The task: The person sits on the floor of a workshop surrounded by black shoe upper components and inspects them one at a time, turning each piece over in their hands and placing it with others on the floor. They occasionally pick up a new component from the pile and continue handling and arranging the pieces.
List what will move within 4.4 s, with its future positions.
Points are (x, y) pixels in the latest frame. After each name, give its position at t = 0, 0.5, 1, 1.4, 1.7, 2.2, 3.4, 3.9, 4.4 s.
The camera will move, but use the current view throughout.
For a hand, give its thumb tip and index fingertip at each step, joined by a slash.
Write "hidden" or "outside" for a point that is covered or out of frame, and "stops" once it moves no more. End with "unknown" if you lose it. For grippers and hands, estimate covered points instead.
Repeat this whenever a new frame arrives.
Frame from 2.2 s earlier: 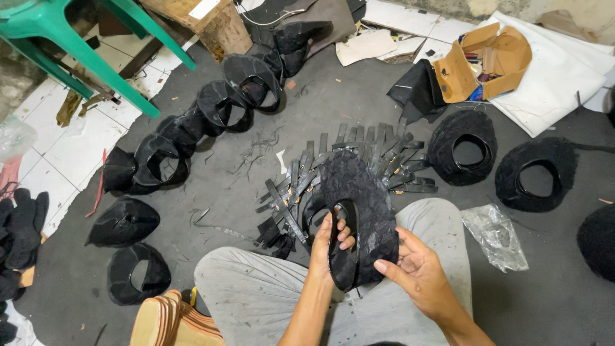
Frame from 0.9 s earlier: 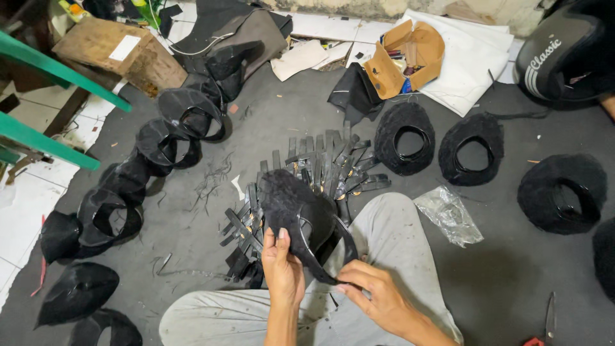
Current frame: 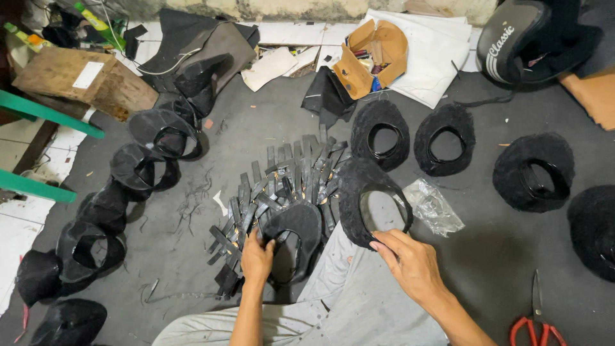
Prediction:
black shoe upper: (370, 200) (375, 191) (374, 193) (371, 193) (374, 189) (376, 167) (333, 183) (366, 210) (367, 216)
black shoe upper: (291, 238) (289, 226) (314, 261) (307, 268) (304, 266) (304, 265) (305, 268) (343, 303) (339, 291)
left hand: (274, 234)/(257, 221) (261, 238)/(261, 239) (273, 268)/(284, 255) (265, 280)/(279, 266) (262, 279)/(275, 264) (262, 279)/(275, 264) (264, 276)/(278, 263) (301, 275)/(328, 285) (295, 258)/(336, 266)
right hand: (374, 244)/(376, 235) (379, 238)/(381, 228) (375, 239)/(377, 229) (372, 237)/(375, 226) (373, 236)/(373, 225) (378, 236)/(372, 223) (372, 246)/(359, 229) (370, 249)/(370, 238) (364, 149)/(367, 127)

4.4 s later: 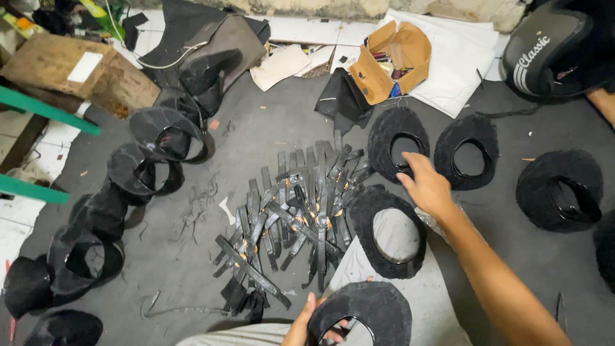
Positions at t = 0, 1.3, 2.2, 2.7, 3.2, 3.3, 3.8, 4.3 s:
black shoe upper: (388, 231) (388, 231) (388, 231) (388, 231) (388, 231) (388, 231) (388, 231) (465, 156)
black shoe upper: (360, 315) (361, 311) (357, 311) (359, 315) (358, 314) (359, 316) (342, 311) (293, 261)
stack of black shoe uppers: (398, 142) (345, 132) (390, 137) stops
stack of black shoe uppers: (466, 152) (466, 152) (469, 148) (469, 124) (468, 116) (470, 113) (453, 155) (453, 155)
left hand: (313, 278)/(356, 287) (317, 278)/(356, 285) (308, 282)/(342, 285) (309, 288)/(345, 289) (311, 287)/(347, 291) (313, 288)/(353, 299) (298, 313)/(328, 296) (269, 303)/(269, 265)
right hand: (391, 165)/(396, 141) (391, 197)/(382, 184) (458, 160)/(465, 152) (478, 191)/(478, 180) (475, 198)/(478, 187) (475, 193)/(484, 183) (405, 275)/(403, 239) (453, 183)/(459, 176)

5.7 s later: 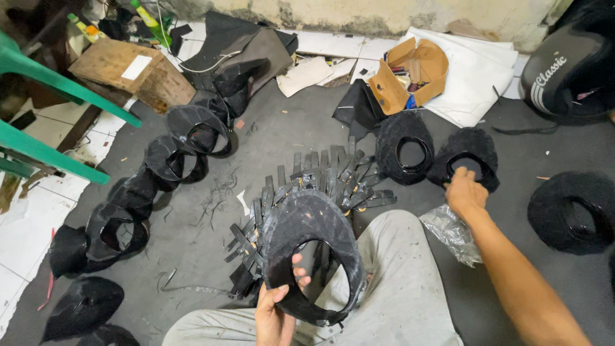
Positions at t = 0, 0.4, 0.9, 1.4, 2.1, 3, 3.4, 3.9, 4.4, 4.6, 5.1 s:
black shoe upper: (312, 255) (317, 239) (321, 232) (323, 257) (320, 251) (335, 240) (324, 240) (326, 243) (321, 238) (320, 241) (331, 243)
left hand: (282, 289)/(287, 257) (291, 279)/(291, 248) (311, 264)/(306, 236) (291, 271)/(296, 260) (288, 260)/(291, 248) (267, 279)/(298, 254) (289, 270)/(291, 256) (287, 267)/(292, 257) (286, 266)/(288, 255) (285, 265)/(285, 254) (258, 272)/(291, 249)
right hand: (436, 173)/(458, 161) (380, 221)/(371, 207) (352, 277)/(349, 247) (370, 272)/(357, 256) (360, 288)/(352, 233) (372, 245)/(361, 219) (378, 257)/(370, 222) (376, 269)/(370, 215) (373, 271)/(368, 215) (373, 269)/(368, 215) (374, 241)/(361, 218)

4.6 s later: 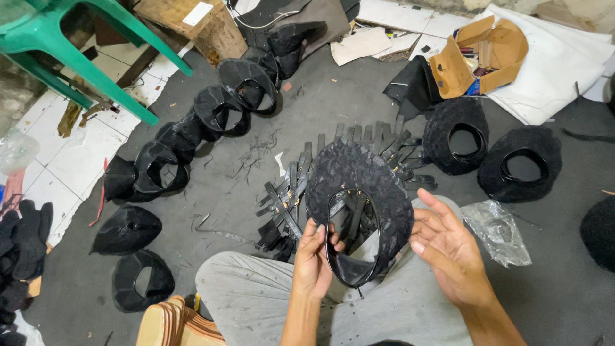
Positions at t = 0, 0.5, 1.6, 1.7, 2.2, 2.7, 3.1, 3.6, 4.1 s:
black shoe upper: (359, 211) (369, 216) (336, 212) (341, 213) (373, 225) (522, 230) outside outside outside
left hand: (321, 228)/(323, 218) (299, 228)/(335, 212) (322, 224)/(327, 210) (328, 225)/(332, 210) (331, 212)/(333, 197) (321, 217)/(324, 202) (319, 226)/(324, 209) (322, 230)/(329, 216) (320, 234)/(325, 219)
right hand: (416, 246)/(419, 193) (415, 221)/(404, 198) (398, 273)/(388, 244) (391, 286)/(379, 261) (418, 299)/(408, 283) (545, 273)/(558, 271) outside outside outside

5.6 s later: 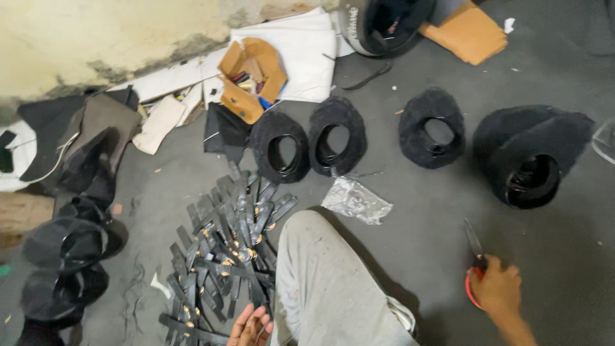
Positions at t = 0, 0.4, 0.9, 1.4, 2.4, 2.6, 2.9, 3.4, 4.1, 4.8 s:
stack of black shoe uppers: (432, 128) (432, 128) (412, 130) (394, 139) (422, 124) (417, 130) stops
red-handled scissors: (478, 259) (403, 257) (390, 254) stops
black shoe upper: (69, 244) (69, 244) (69, 244) (69, 244) (69, 244) (69, 244) (69, 244) (69, 244) (69, 244) (22, 266)
black shoe upper: (62, 291) (62, 291) (62, 291) (62, 291) (62, 291) (62, 291) (62, 291) (62, 291) (62, 291) (29, 294)
left hand: (251, 303)/(252, 285) (275, 284)/(278, 265) (262, 290)/(264, 272) (260, 295)/(260, 278) (261, 295)/(261, 275) (267, 290)/(269, 271) (267, 291)/(270, 272) (249, 272)/(256, 256) (76, 313)/(63, 296) (7, 294)/(9, 294)
right hand: (462, 260)/(485, 241) (402, 253)/(408, 238) (395, 150)/(398, 132) (379, 165)/(381, 146) (396, 139)/(403, 128) (381, 144)/(397, 113) (298, 173)/(306, 131) (312, 169)/(316, 130) (262, 236)/(266, 205) (268, 230)/(268, 198)

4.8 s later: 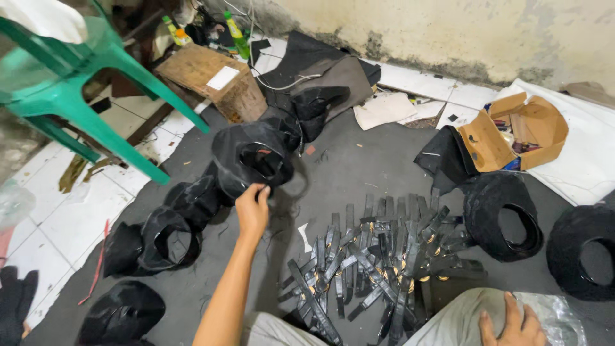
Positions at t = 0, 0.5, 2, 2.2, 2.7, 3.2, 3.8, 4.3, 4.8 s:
black shoe upper: (252, 154) (361, 246) (419, 283) (418, 286) (408, 277) (413, 284) (527, 227) (518, 229) (518, 229)
black shoe upper: (245, 178) hidden (365, 260) (365, 260) (365, 260) (365, 260) (330, 300) (441, 302) (397, 329)
left hand: (270, 179)/(267, 178) (350, 337)/(349, 317) (375, 292)/(387, 292) (385, 297)/(388, 307) (349, 273)/(355, 276) (336, 272)/(344, 268) (316, 329)/(294, 298) (373, 336)/(368, 293) outside/(365, 301)
right hand: (476, 297)/(509, 273) (430, 326)/(406, 298) outside/(475, 345) outside/(472, 343) outside outside (510, 254)/(528, 229) (466, 327)/(453, 289) (459, 324)/(448, 295)

